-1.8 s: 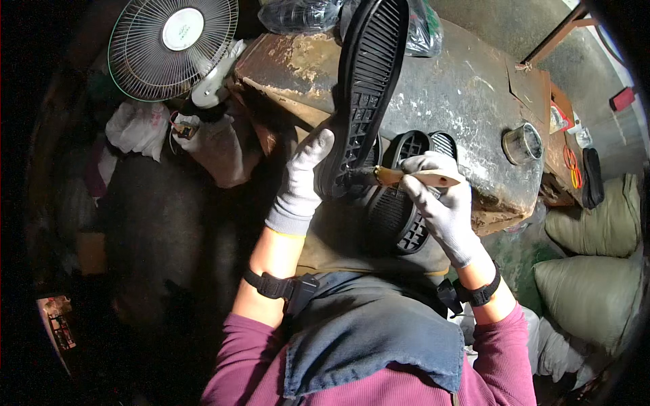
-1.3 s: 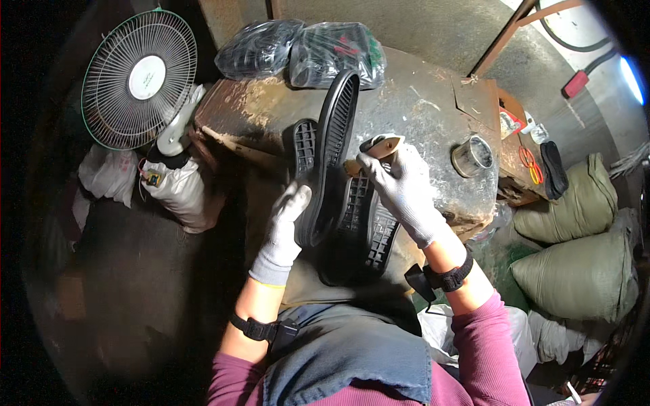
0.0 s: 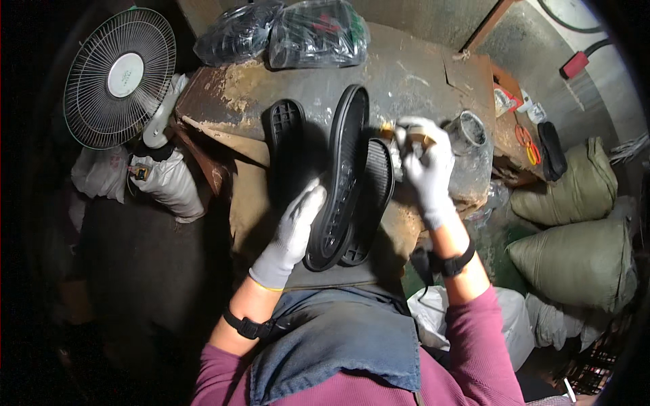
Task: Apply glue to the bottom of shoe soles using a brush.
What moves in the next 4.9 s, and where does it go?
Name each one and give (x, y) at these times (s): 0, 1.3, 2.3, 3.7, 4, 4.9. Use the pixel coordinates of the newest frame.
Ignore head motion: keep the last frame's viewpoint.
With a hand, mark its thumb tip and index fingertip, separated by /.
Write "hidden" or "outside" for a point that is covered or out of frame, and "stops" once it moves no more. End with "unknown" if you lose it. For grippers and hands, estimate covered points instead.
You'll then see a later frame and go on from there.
wooden-handled glue brush: (398, 133) (317, 226) (481, 128) (498, 140) (432, 111) (346, 220)
black rubber shoe sole: (340, 178) (302, 149) hidden hidden hidden hidden
black rubber shoe sole: (315, 208) (315, 208) (315, 208) (317, 124) (351, 160) (326, 152)
left hand: (313, 189)/(331, 180) (272, 167)/(311, 159) (127, 294)/(125, 260) (295, 135)/(337, 134) (313, 169)/(358, 170) (292, 164)/(327, 163)
right hand: (398, 134)/(402, 128) (323, 237)/(323, 226) (495, 135)/(493, 123) (515, 150)/(508, 144) (455, 119)/(451, 110) (354, 221)/(355, 210)

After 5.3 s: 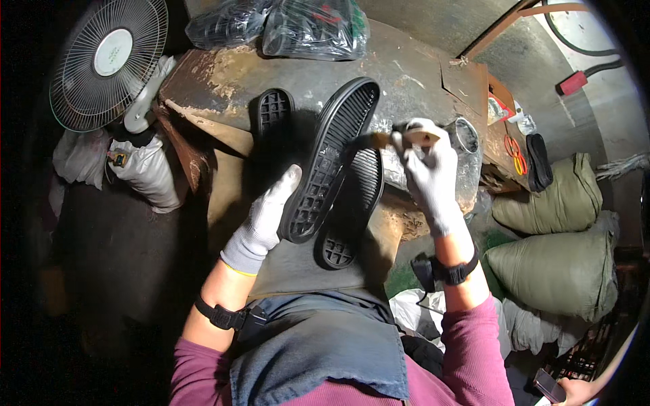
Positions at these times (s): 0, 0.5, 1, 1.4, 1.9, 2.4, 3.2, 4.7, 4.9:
wooden-handled glue brush: (391, 139) (396, 117) (378, 123) (371, 119) (316, 219) (332, 196) (460, 114) (365, 202) (410, 118)
black rubber shoe sole: (330, 157) (334, 181) (332, 185) (326, 182) (304, 145) (304, 130) (299, 168) (343, 170) (345, 175)
left hand: (290, 168)/(325, 172) (293, 183)/(337, 187) (294, 182)/(339, 181) (293, 180)/(339, 177) (273, 159)/(318, 160) (260, 161)/(291, 150) (274, 179)/(307, 179) (311, 192)/(318, 176) (314, 184)/(338, 180)
right hand: (397, 141)/(406, 128) (395, 129)/(398, 122) (376, 131)/(380, 127) (376, 123)/(377, 116) (324, 234)/(324, 224) (321, 204)/(332, 191) (470, 116)/(475, 115) (374, 190)/(384, 182) (411, 114)/(419, 111)

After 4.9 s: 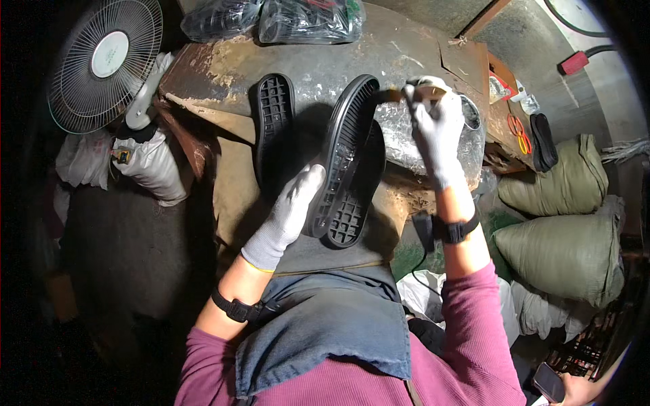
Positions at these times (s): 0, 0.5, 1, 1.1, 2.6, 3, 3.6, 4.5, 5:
wooden-handled glue brush: (404, 94) (370, 103) (339, 120) (325, 140) (354, 95) (284, 132) (502, 109) (484, 118) (466, 89)
black rubber shoe sole: (343, 154) (327, 158) (318, 157) (315, 154) (251, 180) (128, 310) hidden hidden hidden
black rubber shoe sole: (273, 132) (273, 132) (273, 132) (273, 132) (273, 132) (273, 132) (264, 132) (259, 58) (331, 125)
left hand: (313, 165)/(336, 160) (292, 158)/(338, 165) (290, 156)/(333, 153) (284, 153)/(321, 145) (212, 207)/(238, 198) (141, 329)/(135, 299) (265, 107)/(278, 101) (216, 96)/(237, 74) (296, 126)/(346, 125)
right hand: (405, 91)/(414, 87) (371, 109)/(375, 106) (346, 128)/(348, 119) (332, 153)/(334, 140) (371, 95)/(372, 82) (92, 206)/(98, 175) (511, 118)/(511, 108) (498, 125)/(496, 122) (486, 108)/(475, 93)

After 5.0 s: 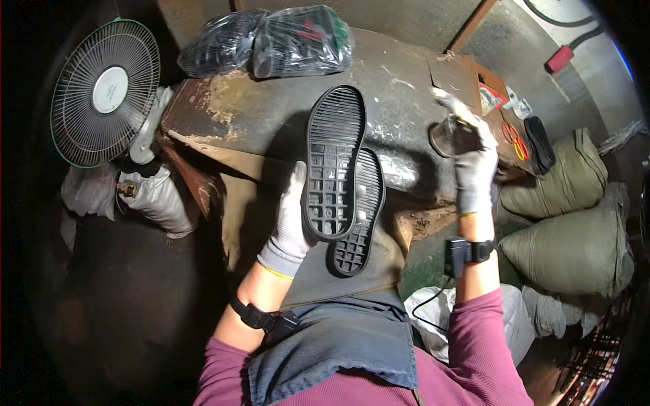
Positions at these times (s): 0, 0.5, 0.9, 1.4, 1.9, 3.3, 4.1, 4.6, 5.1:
wooden-handled glue brush: (459, 110) (371, 132) (347, 217) (395, 148) (381, 128) (305, 228) (310, 205) (352, 161) (358, 113)
black rubber shoe sole: (333, 162) (338, 190) (323, 168) (328, 179) (333, 201) (288, 178) (280, 181) (295, 196) (295, 207)
left hand: (301, 162)/(348, 157) (305, 181)/(351, 182) (295, 167)/(328, 162) (300, 182)/(322, 181) (299, 199)/(340, 203) (264, 186)/(301, 178) (269, 182)/(286, 171) (276, 198)/(296, 192) (273, 204)/(307, 200)
right hand: (479, 126)/(468, 113) (385, 129)/(382, 121) (350, 220)/(352, 201) (401, 145)/(409, 138) (379, 133)/(376, 128) (314, 241)/(317, 238) (312, 212)/(316, 193) (351, 159)/(355, 149) (358, 120)/(364, 105)

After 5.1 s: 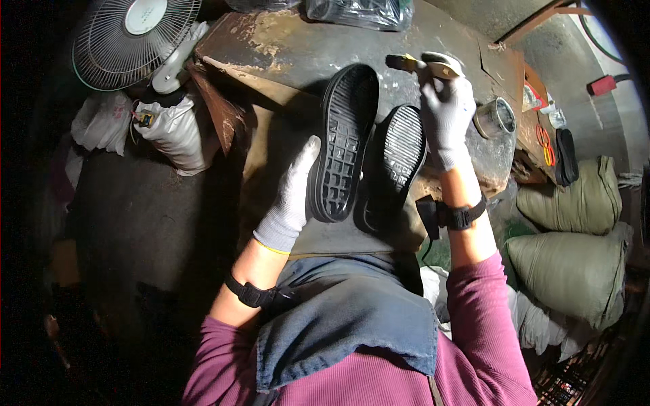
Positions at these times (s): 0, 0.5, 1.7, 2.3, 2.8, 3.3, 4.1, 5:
wooden-handled glue brush: (418, 66) (356, 103) (333, 157) (476, 97) (537, 114) (505, 120) (465, 86) (414, 165)
black rubber shoe sole: (343, 142) (328, 144) (308, 94) hidden hidden hidden hidden hidden
black rubber shoe sole: (392, 167) (392, 167) (392, 167) (392, 167) (392, 167) (377, 140) (400, 138) (387, 100)
left hand: (310, 141)/(347, 143) (295, 142)/(339, 141) (262, 122)/(280, 116) (126, 295)/(125, 253) (374, 184)/(360, 170) (366, 157)/(366, 141) (368, 126)/(411, 140) (351, 98)/(383, 111)
right hand: (417, 73)/(426, 60) (366, 109)/(373, 106) (333, 164)/(334, 151) (493, 116)/(495, 96) (539, 118)/(542, 111) (516, 119)/(518, 118) (487, 97)/(483, 89) (420, 165)/(423, 159)

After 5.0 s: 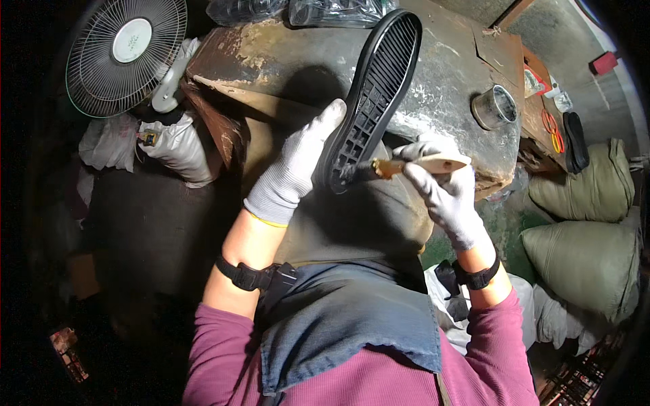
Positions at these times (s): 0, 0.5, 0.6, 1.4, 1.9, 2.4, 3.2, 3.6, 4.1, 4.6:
wooden-handled glue brush: (400, 167) (448, 87) (432, 109) (422, 102) (387, 102) (332, 186) (356, 139) (427, 75) (507, 103) (504, 82)
black rubber shoe sole: (370, 101) (377, 141) (369, 145) (363, 160) (354, 161) (324, 115) (325, 110) (358, 132) (350, 120) (374, 121)
left hand: (332, 104)/(368, 113) (342, 136)/(371, 148) (331, 143)/(363, 155) (330, 149)/(372, 156) (328, 153)/(369, 157) (296, 127)/(341, 120) (298, 134)/(322, 122) (330, 147)/(345, 136) (308, 128)/(350, 132) (339, 121)/(375, 125)
right hand: (407, 167)/(410, 161) (455, 102)/(457, 92) (443, 124)/(445, 117) (417, 108)/(424, 104) (392, 107)/(393, 104) (342, 203)/(346, 200) (360, 150)/(361, 131) (433, 74)/(442, 69) (504, 106)/(508, 106) (520, 83)/(517, 79)

